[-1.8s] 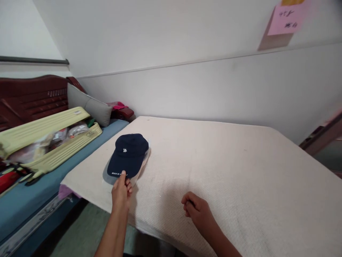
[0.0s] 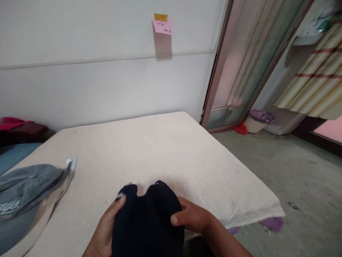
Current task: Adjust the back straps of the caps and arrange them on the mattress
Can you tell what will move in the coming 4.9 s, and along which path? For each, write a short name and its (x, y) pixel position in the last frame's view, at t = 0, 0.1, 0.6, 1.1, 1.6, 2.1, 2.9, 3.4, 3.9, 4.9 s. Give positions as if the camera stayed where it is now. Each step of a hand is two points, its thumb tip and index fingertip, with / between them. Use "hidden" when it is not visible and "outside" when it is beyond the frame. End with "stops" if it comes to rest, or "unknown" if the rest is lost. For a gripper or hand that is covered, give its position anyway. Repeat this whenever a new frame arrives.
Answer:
navy blue baseball cap: (149, 223) (152, 226) (146, 237) (147, 239) (146, 247) (145, 251) (146, 254) outside stops
left hand: (130, 198)/(136, 196) (131, 200)/(137, 196) (130, 203)/(136, 194) (137, 200)/(139, 196) (135, 205)/(138, 204) (133, 207)/(135, 206) (142, 213)/(143, 217) (144, 215)/(146, 219) (142, 214)/(148, 207) (143, 220)/(144, 211)
right hand: (172, 220)/(161, 210) (173, 202)/(164, 200) (170, 180)/(168, 182) (172, 171)/(167, 176) (156, 194)/(157, 204) (151, 202)/(150, 212) (151, 210)/(148, 217) (150, 210)/(152, 220) (151, 205)/(147, 205) (152, 212)/(149, 208)

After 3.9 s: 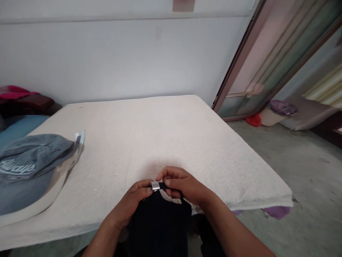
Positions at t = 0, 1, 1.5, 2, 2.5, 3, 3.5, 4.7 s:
navy blue baseball cap: (159, 225) (158, 226) (159, 228) (159, 229) (159, 232) (161, 229) (154, 213) (149, 161)
left hand: (153, 189)/(158, 184) (154, 194)/(154, 186) (154, 194)/(155, 189) (159, 196)/(162, 190) (155, 190)/(158, 196) (160, 188)/(159, 199) (136, 173)/(141, 173) (119, 151)/(127, 143)
right hand: (164, 182)/(159, 181) (164, 188)/(161, 185) (164, 190)/(162, 185) (162, 189)/(158, 186) (161, 200)/(159, 193) (160, 197)/(158, 189) (176, 177)/(171, 176) (190, 168)/(180, 157)

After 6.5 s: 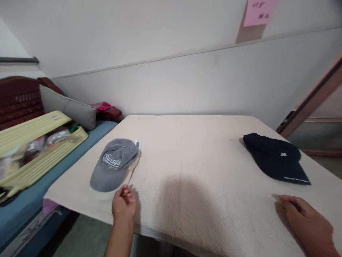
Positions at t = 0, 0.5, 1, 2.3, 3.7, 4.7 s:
gray cap with white lettering: (114, 163) (114, 163) (116, 158) (201, 191) (208, 232) (215, 244)
left hand: (127, 188)/(123, 187) (107, 193)/(105, 193) (118, 176)/(116, 182) (209, 229)/(205, 229) (193, 187)/(197, 184) (210, 202)/(212, 204)

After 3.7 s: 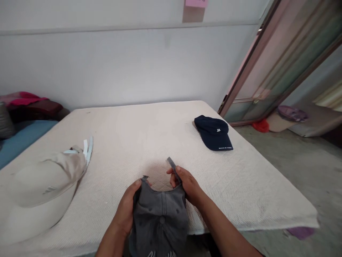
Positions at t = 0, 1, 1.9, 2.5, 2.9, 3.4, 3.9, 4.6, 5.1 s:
gray cap with white lettering: (160, 221) (165, 231) (164, 232) (162, 228) (162, 229) (163, 231) stops
left hand: (143, 183)/(149, 178) (160, 192)/(162, 193) (153, 185)/(154, 189) (151, 186)/(153, 189) (151, 187)/(153, 188) (152, 188)/(154, 187) (153, 189)/(155, 190) (154, 191)/(155, 193) (156, 193)/(156, 195)
right hand: (178, 166)/(169, 173) (162, 187)/(163, 188) (165, 176)/(159, 179) (161, 181)/(160, 190) (159, 184)/(158, 193) (159, 187)/(159, 197) (158, 189)/(159, 198) (160, 191)/(161, 194) (159, 189)/(163, 195)

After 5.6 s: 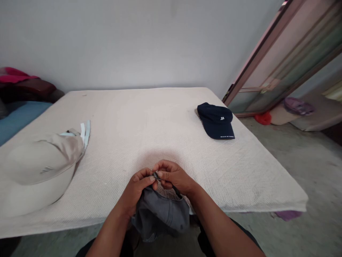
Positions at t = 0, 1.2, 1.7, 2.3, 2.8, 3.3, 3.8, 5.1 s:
left hand: (156, 176)/(154, 182) (155, 176)/(154, 182) (155, 177)/(155, 179) (155, 177)/(155, 180) (156, 180)/(159, 183) (156, 180)/(156, 181) (161, 182)/(159, 185) (163, 183)/(160, 183)
right hand: (159, 173)/(156, 171) (157, 178)/(158, 176) (159, 174)/(159, 176) (163, 169)/(166, 172) (162, 172)/(162, 166) (161, 174)/(161, 172) (164, 179)/(163, 178) (163, 181)/(164, 179)

